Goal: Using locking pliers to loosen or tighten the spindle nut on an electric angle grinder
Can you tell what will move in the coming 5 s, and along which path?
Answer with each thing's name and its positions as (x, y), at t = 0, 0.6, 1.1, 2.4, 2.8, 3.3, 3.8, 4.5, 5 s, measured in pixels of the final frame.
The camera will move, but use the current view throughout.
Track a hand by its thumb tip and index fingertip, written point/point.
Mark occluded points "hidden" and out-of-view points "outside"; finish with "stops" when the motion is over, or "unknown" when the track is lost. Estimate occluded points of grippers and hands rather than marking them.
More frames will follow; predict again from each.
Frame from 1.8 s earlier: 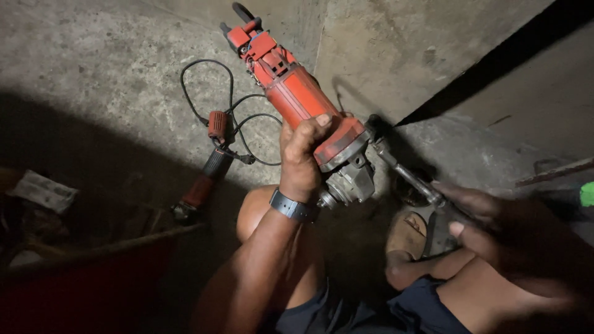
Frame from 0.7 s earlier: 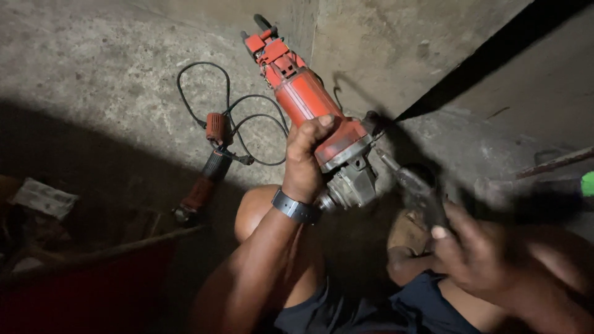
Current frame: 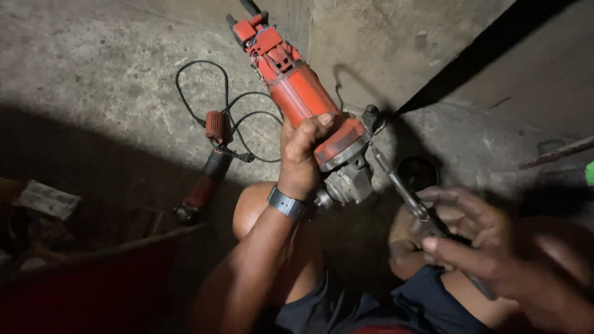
red angle grinder with exposed switch: (308, 107) (315, 110) (317, 113) (325, 114) (326, 114) (333, 115) (342, 117) (334, 117) (326, 118)
metal locking pliers with screwdriver bit: (429, 225) (421, 226) (423, 238) (426, 234) (427, 242) (441, 249) (424, 251) (441, 229) (436, 261)
left hand: (316, 123)/(322, 119) (316, 122)/(328, 120) (330, 131)/(329, 118) (332, 131)/(337, 125) (339, 137)/(339, 120) (344, 141)/(348, 121) (346, 139)/(350, 132) (343, 135)/(347, 124) (331, 132)/(343, 126)
right hand: (431, 246)/(421, 197) (416, 267)/(429, 189) (424, 232)/(409, 205) (425, 228)/(408, 203) (425, 221)/(406, 201) (439, 240)/(402, 222) (403, 277)/(413, 187) (432, 224)/(421, 217) (450, 229)/(404, 217)

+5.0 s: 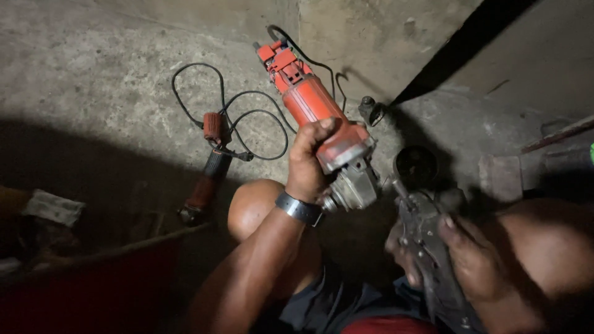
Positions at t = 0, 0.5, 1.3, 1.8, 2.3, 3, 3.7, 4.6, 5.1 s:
metal locking pliers with screwdriver bit: (431, 252) (429, 216) (427, 212) (439, 218) (427, 222) (422, 210) (436, 224) (432, 212) (427, 210)
left hand: (321, 129)/(333, 123) (315, 130)/(324, 125) (320, 131)/(333, 124) (324, 133)/(328, 126) (308, 127)/(322, 121) (314, 130)/(331, 123) (321, 136)/(326, 125) (314, 129)/(326, 121) (315, 129)/(328, 123)
right hand: (443, 220)/(398, 210) (409, 226)/(410, 192) (414, 219)/(399, 214) (423, 218)/(401, 187) (417, 230)/(410, 184) (405, 210)/(395, 209) (436, 203)/(402, 202) (426, 239)/(445, 193) (424, 232)/(435, 192)

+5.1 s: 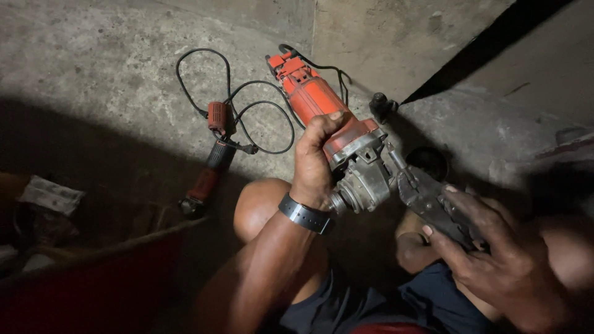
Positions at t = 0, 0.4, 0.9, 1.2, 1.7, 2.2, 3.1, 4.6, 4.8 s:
red angle grinder with exposed switch: (325, 117) (326, 116) (325, 116) (325, 116) (317, 113) (310, 110) (313, 110) (313, 104) (311, 103)
metal locking pliers with screwdriver bit: (441, 212) (441, 211) (441, 211) (442, 212) (449, 200) (437, 209) (438, 211) (451, 217) (431, 215)
right hand: (435, 234)/(450, 194) (437, 232)/(453, 196) (447, 227)/(438, 217) (445, 229)/(433, 224) (473, 233)/(449, 206) (433, 226)/(420, 210) (436, 224)/(426, 216) (460, 224)/(431, 213) (453, 206)/(413, 217)

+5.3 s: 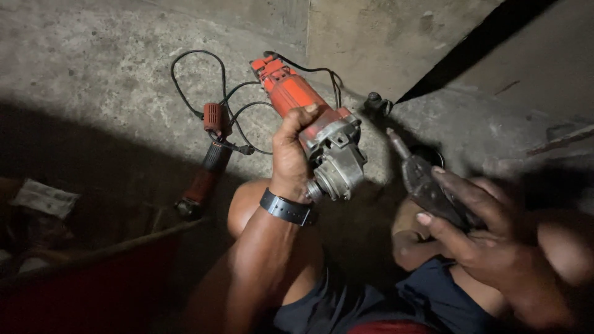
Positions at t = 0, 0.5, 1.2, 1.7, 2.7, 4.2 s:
red angle grinder with exposed switch: (304, 111) (308, 111) (310, 114) (306, 113) (333, 147) (316, 143)
metal locking pliers with screwdriver bit: (438, 199) (434, 194) (442, 188) (438, 187) (451, 203) (479, 214)
left hand: (305, 115)/(320, 107) (313, 117)/(326, 111) (321, 118)/(333, 116) (330, 123)/(322, 116) (356, 152)/(360, 146) (320, 148)/(345, 144)
right hand: (427, 219)/(433, 183) (418, 217)/(418, 204) (456, 222)/(435, 183) (432, 197)/(431, 181) (462, 215)/(450, 175) (472, 253)/(460, 223)

